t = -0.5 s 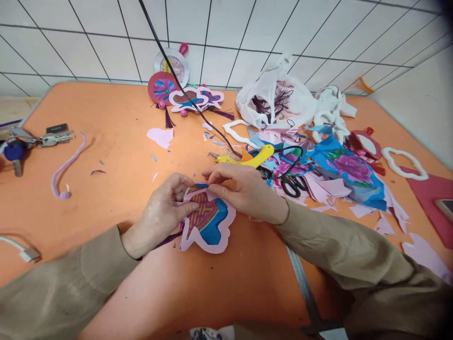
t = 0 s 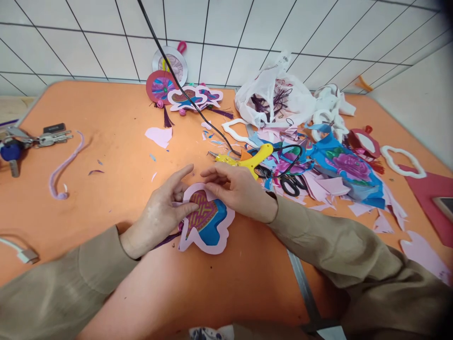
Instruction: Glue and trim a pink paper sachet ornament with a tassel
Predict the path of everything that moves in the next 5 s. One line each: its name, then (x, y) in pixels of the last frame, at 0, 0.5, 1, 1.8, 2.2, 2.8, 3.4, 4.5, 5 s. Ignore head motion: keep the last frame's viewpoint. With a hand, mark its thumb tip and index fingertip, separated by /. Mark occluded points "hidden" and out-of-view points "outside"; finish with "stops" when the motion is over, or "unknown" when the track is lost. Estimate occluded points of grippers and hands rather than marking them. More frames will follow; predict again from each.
pink-edged blue and maroon sachet ornament with tassel: (207, 219) (207, 219) (207, 220) (204, 220) (201, 218) (203, 217) (204, 200) (212, 202) (211, 203)
left hand: (198, 202)/(192, 167) (198, 202)/(192, 167) (199, 203)/(194, 168) (196, 184)/(187, 205) (198, 184)/(191, 202) (195, 180)/(191, 201) (188, 176)/(185, 196) (206, 204)/(208, 184) (212, 203)/(211, 185)
right hand: (207, 184)/(202, 181) (205, 189)/(197, 180) (200, 186)/(205, 194) (201, 189)/(211, 198) (201, 194)/(215, 199) (202, 187)/(217, 196) (210, 177)/(217, 185) (213, 173)/(211, 171) (241, 150)/(227, 163)

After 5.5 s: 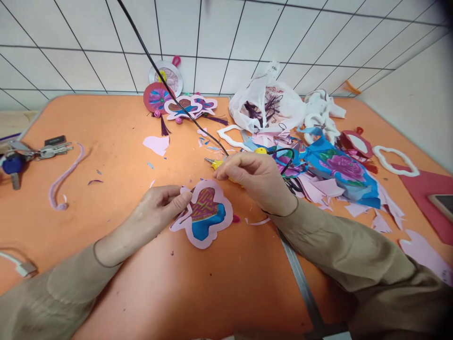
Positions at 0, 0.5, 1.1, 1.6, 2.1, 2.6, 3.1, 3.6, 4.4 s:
pink-edged blue and maroon sachet ornament with tassel: (205, 213) (205, 215) (204, 217) (205, 218) (200, 224) (196, 188) (202, 189) (204, 182) (200, 200)
right hand: (223, 165)/(227, 182) (240, 149)/(256, 181) (265, 138)/(272, 177) (369, 126)/(352, 132) (200, 193)/(215, 204) (214, 162)/(216, 178) (212, 165)/(217, 179) (219, 157)/(221, 170) (212, 170)/(216, 183)

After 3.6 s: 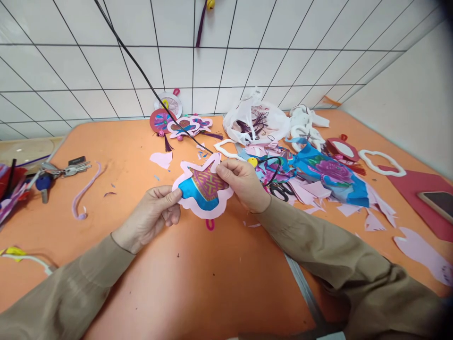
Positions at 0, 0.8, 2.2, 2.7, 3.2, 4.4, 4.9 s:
yellow hot glue gun: (248, 164) (248, 164) (248, 164) (248, 164) (230, 179) (240, 167) (242, 195)
pink-edged blue and maroon sachet ornament with tassel: (203, 188) (201, 203) (199, 207) (198, 212) (199, 221) (195, 227) (197, 230)
left hand: (188, 191)/(181, 206) (189, 192)/(188, 204) (193, 196)/(195, 202) (186, 190)/(194, 181) (186, 192)/(199, 201) (197, 200)/(196, 205) (202, 212)/(200, 203)
right hand: (214, 167)/(217, 178) (209, 178)/(214, 189) (204, 194)/(201, 193) (202, 193)/(195, 182) (249, 176)/(231, 172) (240, 177)/(235, 170) (238, 205)/(230, 193)

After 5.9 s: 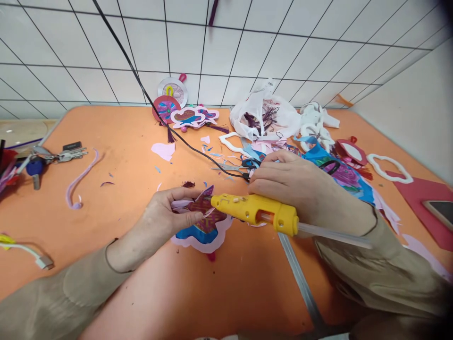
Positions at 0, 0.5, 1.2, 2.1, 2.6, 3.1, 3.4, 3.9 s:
yellow hot glue gun: (255, 210) (255, 208) (256, 208) (260, 201) (260, 216) (258, 177) (227, 185) (231, 193)
left hand: (210, 213)/(208, 196) (213, 213)/(209, 196) (211, 212)/(208, 197) (207, 211)/(206, 196) (212, 216)/(212, 196) (204, 205)/(203, 196) (207, 208)/(206, 199) (211, 211)/(211, 199)
right hand: (254, 206)/(256, 200) (251, 204)/(256, 200) (251, 200)/(255, 197) (260, 194)/(262, 193) (257, 203)/(260, 205) (259, 175)/(254, 170) (238, 188)/(215, 167) (218, 201)/(212, 192)

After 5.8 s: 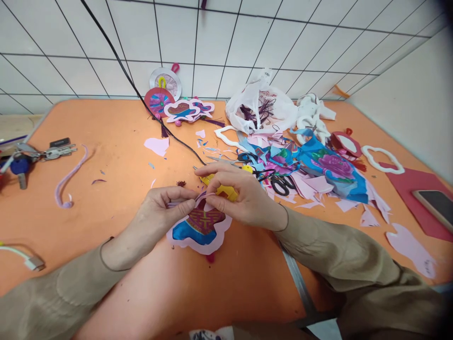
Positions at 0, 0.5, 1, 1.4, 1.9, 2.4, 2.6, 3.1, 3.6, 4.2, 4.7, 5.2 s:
pink-edged blue and maroon sachet ornament with tassel: (200, 224) (201, 225) (201, 225) (201, 226) (202, 226) (203, 227) (203, 229) (203, 228) (206, 229) (206, 230) (207, 230) (207, 234)
left hand: (202, 199)/(203, 200) (202, 200)/(204, 203) (202, 199)/(203, 202) (205, 201)/(206, 201) (205, 202)/(205, 203) (205, 202)/(206, 204) (206, 204)/(206, 206) (205, 202)/(205, 203) (208, 202)/(204, 188) (209, 204)/(206, 190) (207, 205)/(205, 191) (208, 204)/(205, 194)
right hand: (205, 197)/(211, 201) (204, 199)/(215, 198) (205, 206)/(200, 198) (203, 205)/(211, 208) (200, 204)/(212, 208) (199, 202)/(216, 208) (200, 197)/(220, 206) (203, 193)/(220, 206) (209, 189)/(216, 209) (202, 193)/(215, 207) (203, 186)/(221, 200) (203, 198)/(219, 206)

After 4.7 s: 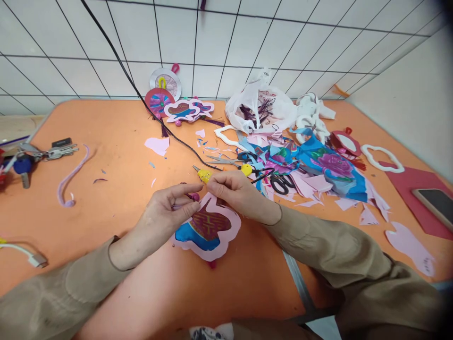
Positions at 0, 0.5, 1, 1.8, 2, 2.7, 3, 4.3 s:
pink-edged blue and maroon sachet ornament with tassel: (207, 228) (206, 231) (210, 235) (211, 237) (209, 239) (205, 228) (211, 236) (210, 262)
left hand: (206, 203)/(205, 190) (208, 202)/(204, 192) (209, 205)/(208, 192) (203, 203)/(204, 201) (204, 206)/(201, 201) (203, 206)/(201, 193) (211, 215)/(203, 209) (214, 252)/(192, 258)
right hand: (202, 184)/(220, 198) (202, 196)/(218, 204) (207, 203)/(212, 208) (205, 204)/(212, 208) (205, 204)/(211, 206) (211, 198)/(217, 202) (210, 204)/(218, 203) (206, 244)/(208, 229)

